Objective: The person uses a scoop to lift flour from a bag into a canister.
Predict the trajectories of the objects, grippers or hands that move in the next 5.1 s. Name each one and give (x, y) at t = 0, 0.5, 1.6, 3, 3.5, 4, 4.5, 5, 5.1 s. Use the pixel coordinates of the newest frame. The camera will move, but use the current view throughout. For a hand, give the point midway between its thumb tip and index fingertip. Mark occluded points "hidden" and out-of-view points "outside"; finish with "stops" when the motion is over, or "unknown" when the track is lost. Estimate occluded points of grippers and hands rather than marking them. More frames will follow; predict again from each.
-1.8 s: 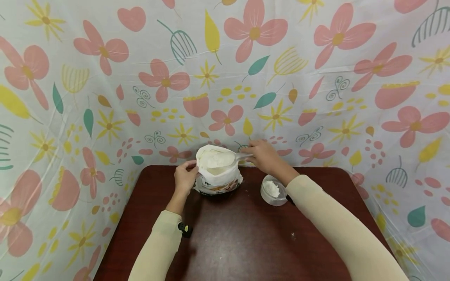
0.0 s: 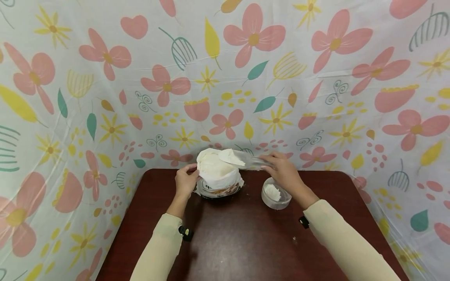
clear plastic scoop: (245, 160) (257, 161) (287, 175) (296, 185) (296, 186) (295, 185) (295, 185) stops
right hand: (267, 163) (281, 165) (313, 179) (319, 183) (316, 181) (315, 179) (314, 177) (310, 177) (310, 176)

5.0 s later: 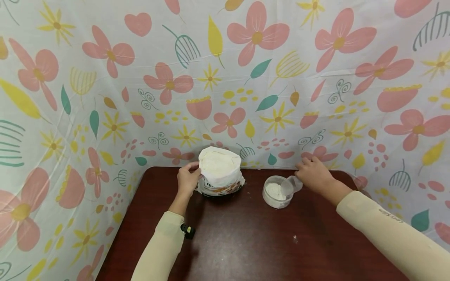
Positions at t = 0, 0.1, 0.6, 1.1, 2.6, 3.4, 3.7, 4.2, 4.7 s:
clear plastic scoop: (293, 184) (293, 184) (292, 181) (293, 182) (289, 181) (275, 163) (267, 158) (259, 150) (250, 150)
right hand: (311, 176) (311, 175) (313, 175) (317, 181) (313, 189) (302, 168) (293, 159) (284, 149) (274, 145)

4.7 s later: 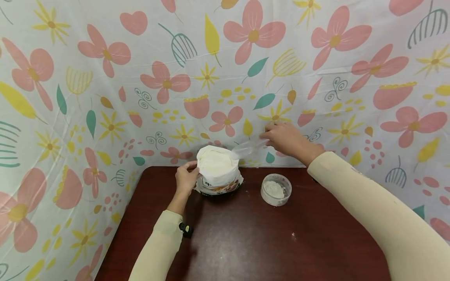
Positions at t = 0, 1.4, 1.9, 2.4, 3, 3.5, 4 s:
clear plastic scoop: (248, 148) (241, 152) (238, 153) (235, 155) (233, 156) (230, 158) (229, 158)
right hand: (271, 143) (257, 142) (255, 147) (251, 149) (250, 152) (246, 154) (245, 155)

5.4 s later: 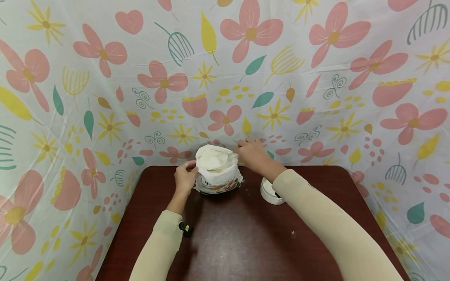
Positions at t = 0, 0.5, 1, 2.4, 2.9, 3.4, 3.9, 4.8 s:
clear plastic scoop: (227, 158) (228, 156) (229, 157) (236, 154) (251, 155) (266, 157) (284, 164) (294, 181)
right hand: (243, 156) (248, 154) (249, 158) (258, 158) (274, 158) (292, 162) (310, 170) (317, 181)

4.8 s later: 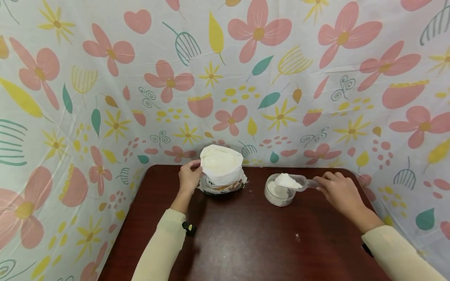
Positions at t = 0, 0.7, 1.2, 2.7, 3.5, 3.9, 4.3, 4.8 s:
right hand: (322, 184) (320, 180) (319, 177) (315, 169) (317, 176) (320, 183) (320, 189) (317, 190)

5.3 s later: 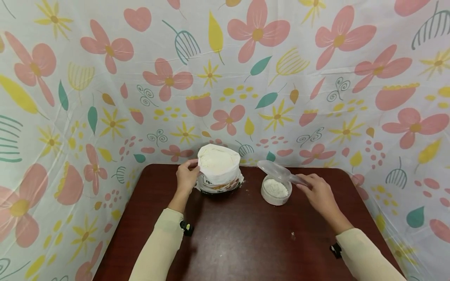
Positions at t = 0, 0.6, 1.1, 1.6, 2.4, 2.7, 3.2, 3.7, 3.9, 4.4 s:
clear plastic scoop: (281, 173) (268, 166) (264, 163) (259, 161) (248, 150) (244, 150) (239, 152) (235, 155) (234, 155) (231, 157)
right hand: (304, 181) (293, 170) (288, 166) (283, 161) (268, 147) (263, 145) (257, 143) (253, 144) (252, 145) (249, 149)

